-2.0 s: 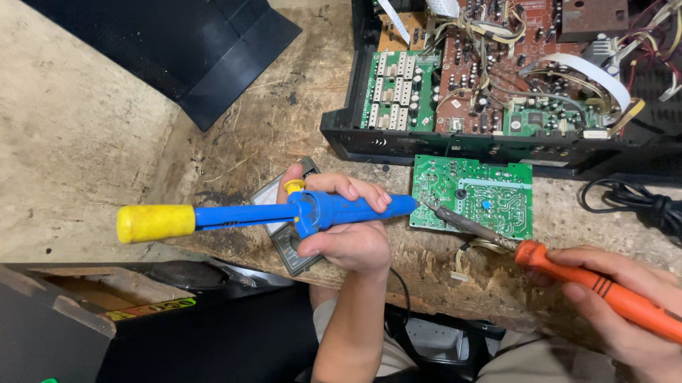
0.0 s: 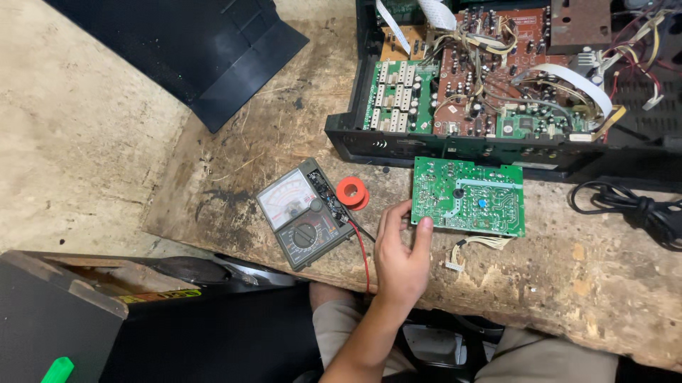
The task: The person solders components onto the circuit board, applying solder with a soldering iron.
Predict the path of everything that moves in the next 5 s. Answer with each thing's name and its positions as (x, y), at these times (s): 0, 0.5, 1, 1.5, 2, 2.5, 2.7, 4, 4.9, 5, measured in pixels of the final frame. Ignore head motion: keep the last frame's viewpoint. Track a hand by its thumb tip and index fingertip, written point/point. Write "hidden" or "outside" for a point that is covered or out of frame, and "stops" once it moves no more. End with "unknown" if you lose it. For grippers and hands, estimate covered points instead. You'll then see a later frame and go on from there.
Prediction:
orange-handled soldering iron: hidden hidden (635, 263) (544, 222) stops

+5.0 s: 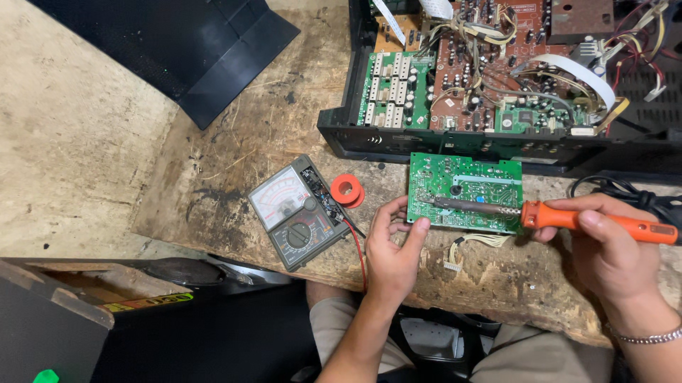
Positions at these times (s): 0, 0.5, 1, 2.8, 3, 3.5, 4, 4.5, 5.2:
orange-handled soldering iron: (546, 216) (548, 216) (553, 218) hidden hidden outside stops
green and tan power circuit board: (466, 193) (466, 193) (467, 193) (452, 196) (448, 197) (464, 188) (483, 192) (500, 225) (500, 233)
dark red long-nose pliers: hidden hidden hidden outside outside outside outside outside (627, 295)
left hand: (423, 220)/(407, 199) (422, 220)/(408, 197) (423, 220)/(411, 201) (420, 218)/(406, 198) (415, 220)/(401, 201) (426, 196)/(424, 175) (519, 245)/(517, 226) (522, 284)/(506, 217) (531, 279)/(540, 237)

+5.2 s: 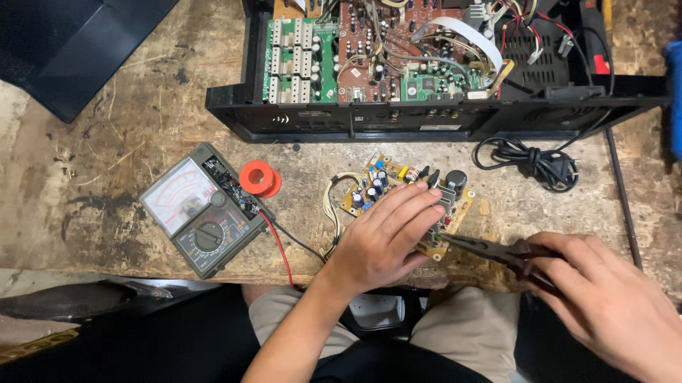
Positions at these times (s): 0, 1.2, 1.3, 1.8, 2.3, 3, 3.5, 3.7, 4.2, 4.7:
green and tan power circuit board: (410, 207) (401, 194) (401, 191) (411, 198) stops
dark red long-nose pliers: (516, 255) (544, 252) (570, 250) (603, 285) (630, 214) outside stops
orange and black cutting pliers: outside outside outside outside outside outside outside (477, 57) (473, 37) (466, 41)
tiny electronic component: hidden hidden (480, 215) (493, 219) (475, 156) (422, 59) (420, 57) (429, 68) (428, 62) (426, 62)
left hand: (438, 251)/(441, 209) (433, 228)/(452, 211) (428, 221)/(452, 200) (495, 243)/(494, 209) (469, 168)/(469, 154) (425, 75)/(415, 56) (417, 71)/(406, 50) (423, 75)/(409, 59) (425, 75)/(415, 61) (419, 73)/(418, 63)
right hand: (530, 289)/(532, 260) (559, 285)/(565, 272) (576, 282)/(579, 267) (584, 301)/(560, 299) (578, 248)/(559, 239) unknown

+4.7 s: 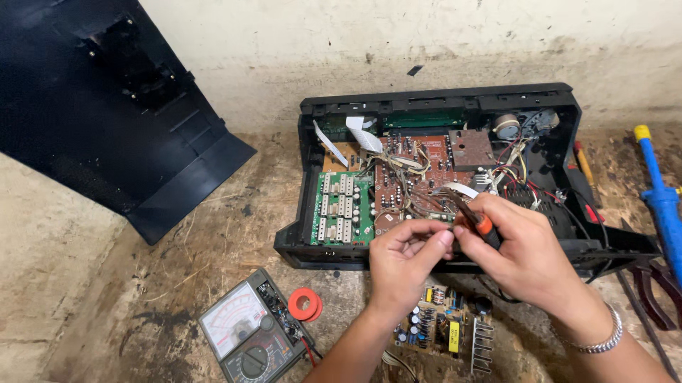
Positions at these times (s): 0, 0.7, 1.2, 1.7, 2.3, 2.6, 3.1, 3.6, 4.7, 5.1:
orange and black cutting pliers: (478, 219) (455, 223) (486, 204) (455, 224) (459, 222) (455, 223) (470, 216) (478, 218) (450, 229) (451, 231)
tiny electronic component: (451, 229) (426, 218) (437, 227) (437, 227) (433, 222) (435, 224) (437, 223) (439, 224) (434, 224) (443, 232)
left hand: (447, 237)/(445, 228) (422, 222)/(423, 219) (434, 232)/(436, 227) (433, 230)/(432, 225) (429, 229)/(428, 225) (434, 233)/(435, 227) (430, 227)/(436, 225) (435, 229)/(442, 235) (429, 228)/(428, 222) (436, 234)/(438, 229)
right hand: (456, 232)/(464, 225) (457, 246)/(449, 218) (487, 225)/(482, 198) (462, 249)/(452, 225) (462, 243)/(455, 222) (471, 240)/(462, 215) (471, 234)/(469, 209) (464, 234)/(467, 218) (451, 243)/(449, 227) (486, 220)/(484, 203)

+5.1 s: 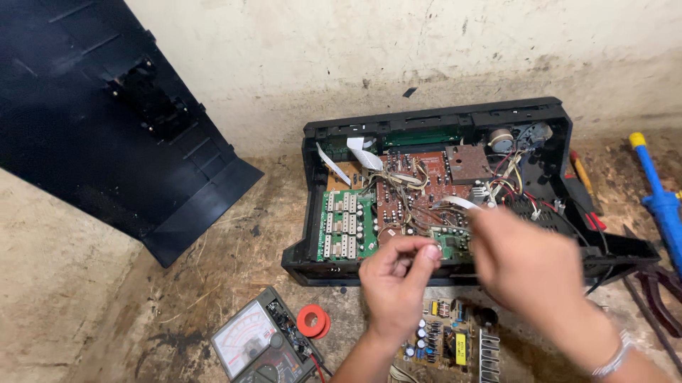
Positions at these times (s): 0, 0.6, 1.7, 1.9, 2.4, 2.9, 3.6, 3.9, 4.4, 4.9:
orange and black cutting pliers: (445, 244) (446, 247) (447, 243) (445, 244) (445, 245) (452, 240) (444, 243) (440, 245) (465, 234) (444, 248)
right hand: (479, 233)/(477, 217) (452, 259)/(448, 243) (452, 257)/(448, 241) (453, 256)/(448, 243) (453, 258)/(450, 245) (459, 254)/(456, 238) (451, 257)/(446, 240) (447, 256)/(442, 240) (465, 251)/(468, 231) (448, 261)/(446, 244)

